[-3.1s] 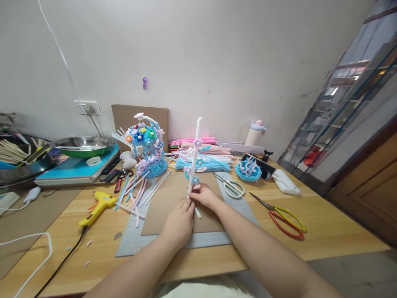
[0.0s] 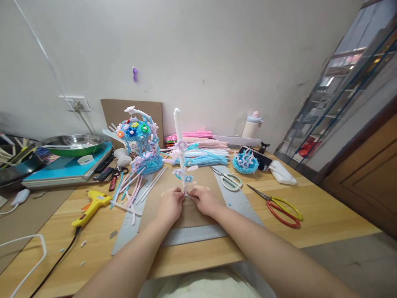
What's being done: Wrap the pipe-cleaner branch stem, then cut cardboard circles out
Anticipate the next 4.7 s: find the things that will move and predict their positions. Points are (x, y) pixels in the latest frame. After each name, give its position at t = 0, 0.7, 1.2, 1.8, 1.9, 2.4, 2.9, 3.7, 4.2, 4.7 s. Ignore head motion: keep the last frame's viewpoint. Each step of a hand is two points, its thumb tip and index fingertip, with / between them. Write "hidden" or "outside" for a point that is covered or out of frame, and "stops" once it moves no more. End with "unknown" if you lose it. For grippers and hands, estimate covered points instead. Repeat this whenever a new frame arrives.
white pipe-cleaner branch with flowers: (182, 159) (182, 160) (165, 163) (172, 160) (172, 161) (169, 160) (168, 161) (199, 165) (197, 164) (180, 158)
left hand: (184, 195)/(187, 200) (183, 197)/(184, 191) (176, 190)/(178, 191) (176, 190)/(177, 192) (176, 190)/(177, 192) (176, 189)/(178, 192) (176, 190)/(177, 194) (177, 194)/(178, 196) (177, 194)/(177, 196) (178, 188)/(179, 189)
right hand: (191, 197)/(187, 198) (192, 198)/(186, 197) (195, 196)/(194, 190) (189, 208)/(189, 184) (189, 210)/(189, 185) (184, 205)/(183, 188) (185, 204)/(179, 194) (186, 204)/(178, 194) (185, 204)/(178, 194) (183, 206)/(185, 191)

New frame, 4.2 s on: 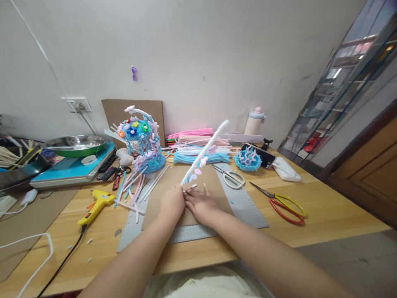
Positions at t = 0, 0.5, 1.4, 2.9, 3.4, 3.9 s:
white pipe-cleaner branch with flowers: (198, 161) (181, 156) (175, 156) (176, 157) (175, 156) (174, 164)
left hand: (179, 192)/(179, 194) (179, 186)/(181, 187) (179, 187)/(180, 190) (180, 184)/(184, 185) (184, 184)/(186, 182) (175, 178)/(175, 179)
right hand: (187, 202)/(180, 192) (185, 204)/(187, 189) (181, 99)/(185, 103) (186, 185)/(185, 181) (181, 189)/(180, 190) (178, 197)/(174, 192)

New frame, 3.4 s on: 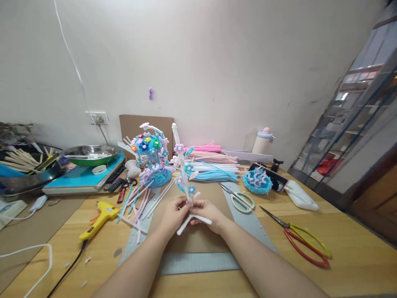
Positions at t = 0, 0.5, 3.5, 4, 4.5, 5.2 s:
white pipe-cleaner branch with flowers: (184, 172) (183, 181) (186, 177) (187, 178) (181, 183) (179, 183)
left hand: (191, 204)/(193, 201) (182, 196)/(182, 198) unknown
right hand: (188, 209)/(186, 209) (184, 219)/(181, 211) (188, 218)/(185, 211) (189, 217)/(184, 210) (187, 224)/(182, 216) (186, 225)/(182, 216)

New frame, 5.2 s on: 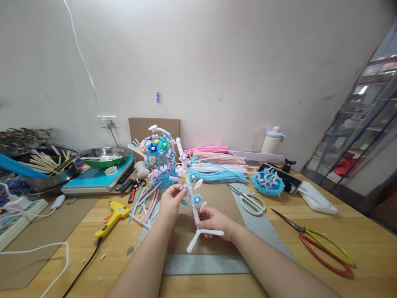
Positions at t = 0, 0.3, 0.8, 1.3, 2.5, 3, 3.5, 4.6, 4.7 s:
white pipe-cleaner branch with flowers: (188, 184) (195, 179) (198, 180) (195, 180) (191, 180) (194, 180) stops
left hand: (187, 190)/(185, 187) (193, 194)/(190, 187) (205, 206)/(203, 204) (204, 205)/(202, 204) (203, 205)/(200, 204) (207, 210)/(204, 201) stops
right hand: (196, 225)/(191, 217) (196, 219)/(193, 212) (198, 214)/(197, 212) (203, 200)/(204, 202) (205, 200)/(207, 204) (205, 201)/(208, 203) (202, 206)/(207, 206) stops

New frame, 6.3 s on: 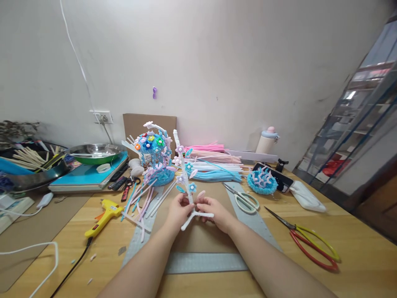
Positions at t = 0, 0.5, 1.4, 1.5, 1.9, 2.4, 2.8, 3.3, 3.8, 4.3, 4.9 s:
white pipe-cleaner branch with flowers: (185, 174) (186, 172) (189, 177) (190, 178) (184, 181) (178, 183) (186, 177) (183, 179) (184, 183) (184, 185) (184, 181)
left hand: (195, 206)/(193, 198) (197, 206)/(196, 197) (191, 193)/(189, 198) (187, 191)/(186, 193) (169, 180)/(167, 178) (168, 181)/(168, 185) (177, 184)/(174, 182) (184, 188)/(178, 181) (181, 171)/(186, 168) (186, 173)/(192, 176) (185, 171)/(192, 174)
right hand: (196, 206)/(196, 206) (195, 207)/(192, 209) (193, 211)/(190, 212) (193, 212)/(189, 212) (193, 219)/(188, 216) (191, 224)/(187, 222) (192, 216)/(188, 214) stops

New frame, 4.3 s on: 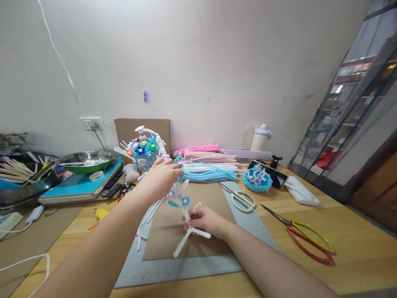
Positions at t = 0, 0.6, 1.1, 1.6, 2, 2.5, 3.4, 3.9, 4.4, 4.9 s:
white pipe-cleaner branch with flowers: (179, 189) (178, 185) (185, 176) (186, 175) (191, 174) (187, 175) (185, 175) (184, 176) (188, 176) (190, 174)
left hand: (179, 177)/(186, 180) (178, 175)/(186, 178) (177, 178)/(175, 179) (174, 179)/(175, 181) (195, 202)/(195, 200) (194, 204)/(193, 201) (187, 199)/(187, 199) (186, 198)/(185, 200) (184, 219)/(180, 219) (191, 217)/(187, 219)
right hand: (186, 223)/(184, 221) (187, 222)/(183, 220) (190, 215)/(185, 212) (190, 213)/(185, 211) (192, 209)/(188, 207) (191, 213)/(188, 211) (202, 200)/(200, 201) (198, 215)/(196, 214) (199, 217)/(197, 217) (199, 209)/(198, 209)

